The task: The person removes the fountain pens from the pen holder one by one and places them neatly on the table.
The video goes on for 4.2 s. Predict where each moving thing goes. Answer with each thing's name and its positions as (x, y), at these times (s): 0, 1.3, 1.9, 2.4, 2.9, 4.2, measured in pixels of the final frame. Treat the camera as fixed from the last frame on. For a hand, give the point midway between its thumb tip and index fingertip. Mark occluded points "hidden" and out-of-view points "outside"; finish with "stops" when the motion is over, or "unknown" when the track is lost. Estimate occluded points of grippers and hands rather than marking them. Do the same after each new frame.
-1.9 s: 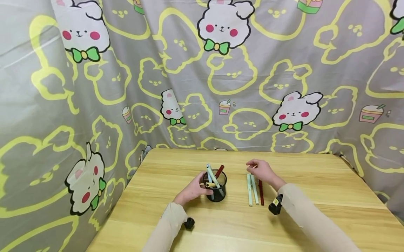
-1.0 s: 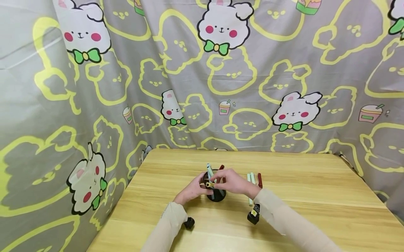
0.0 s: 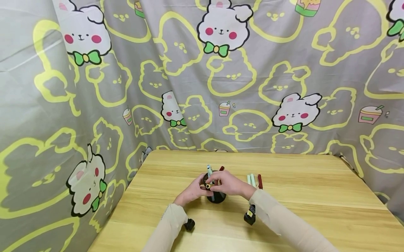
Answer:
yellow fountain pen: (210, 187) (213, 182) (220, 177) (230, 163) (251, 160) (277, 189)
right hand: (208, 188) (211, 185) (221, 170) (237, 152) (256, 146) (277, 174)

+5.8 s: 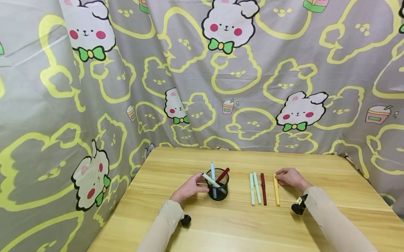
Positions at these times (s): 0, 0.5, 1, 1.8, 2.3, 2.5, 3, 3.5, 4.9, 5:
dark red fountain pen: (222, 176) (222, 176) (222, 176) (222, 176) (221, 176) (222, 175) (225, 171) (235, 163) (291, 174) (291, 176)
right hand: (278, 177) (268, 169) (240, 169) (227, 171) (226, 172) (227, 169) (232, 161) (244, 153) (300, 161) (299, 162)

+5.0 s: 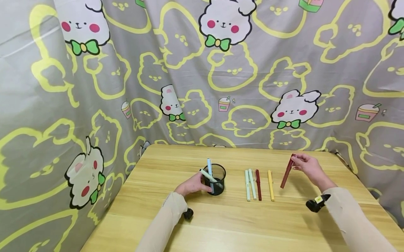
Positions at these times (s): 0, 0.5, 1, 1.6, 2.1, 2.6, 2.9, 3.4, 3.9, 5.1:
dark red fountain pen: (287, 172) (286, 180) (284, 183) (281, 182) (277, 181) stops
right hand: (293, 159) (286, 165) (283, 169) (280, 171) (282, 171) (270, 163) (252, 164) (228, 167) (213, 171) (205, 175)

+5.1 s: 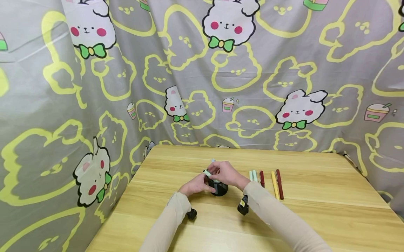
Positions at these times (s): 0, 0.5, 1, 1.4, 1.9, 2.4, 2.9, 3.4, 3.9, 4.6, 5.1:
pale green fountain pen: (211, 176) (211, 175) (217, 169) (220, 157) (237, 149) (257, 150) (273, 157) (285, 164) (291, 175) (289, 182) (287, 182)
right hand: (208, 175) (208, 173) (215, 159) (223, 145) (243, 135) (263, 134) (278, 141) (288, 150) (293, 161) (289, 169) (287, 171)

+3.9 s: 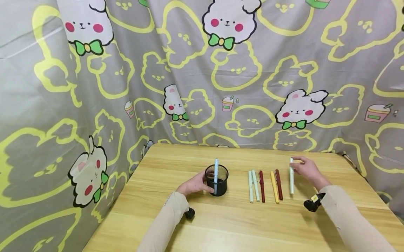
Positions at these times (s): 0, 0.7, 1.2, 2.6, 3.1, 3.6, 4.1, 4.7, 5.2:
pale green fountain pen: (292, 176) (294, 184) (290, 184) (289, 185) (285, 183) stops
right hand: (293, 161) (288, 169) (287, 171) (286, 173) (286, 171) (279, 162) (261, 158) (237, 160) (223, 160)

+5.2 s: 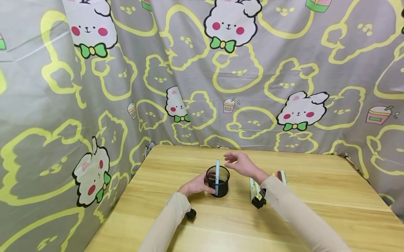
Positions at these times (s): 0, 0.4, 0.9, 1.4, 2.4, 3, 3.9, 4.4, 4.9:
light blue fountain pen: (217, 177) (217, 177) (217, 177) (217, 177) (217, 176) (222, 172) (234, 158) (253, 154) (270, 158)
right hand: (225, 161) (220, 160) (219, 162) (217, 162) (218, 162) (223, 159) (242, 144) (263, 140) (278, 142)

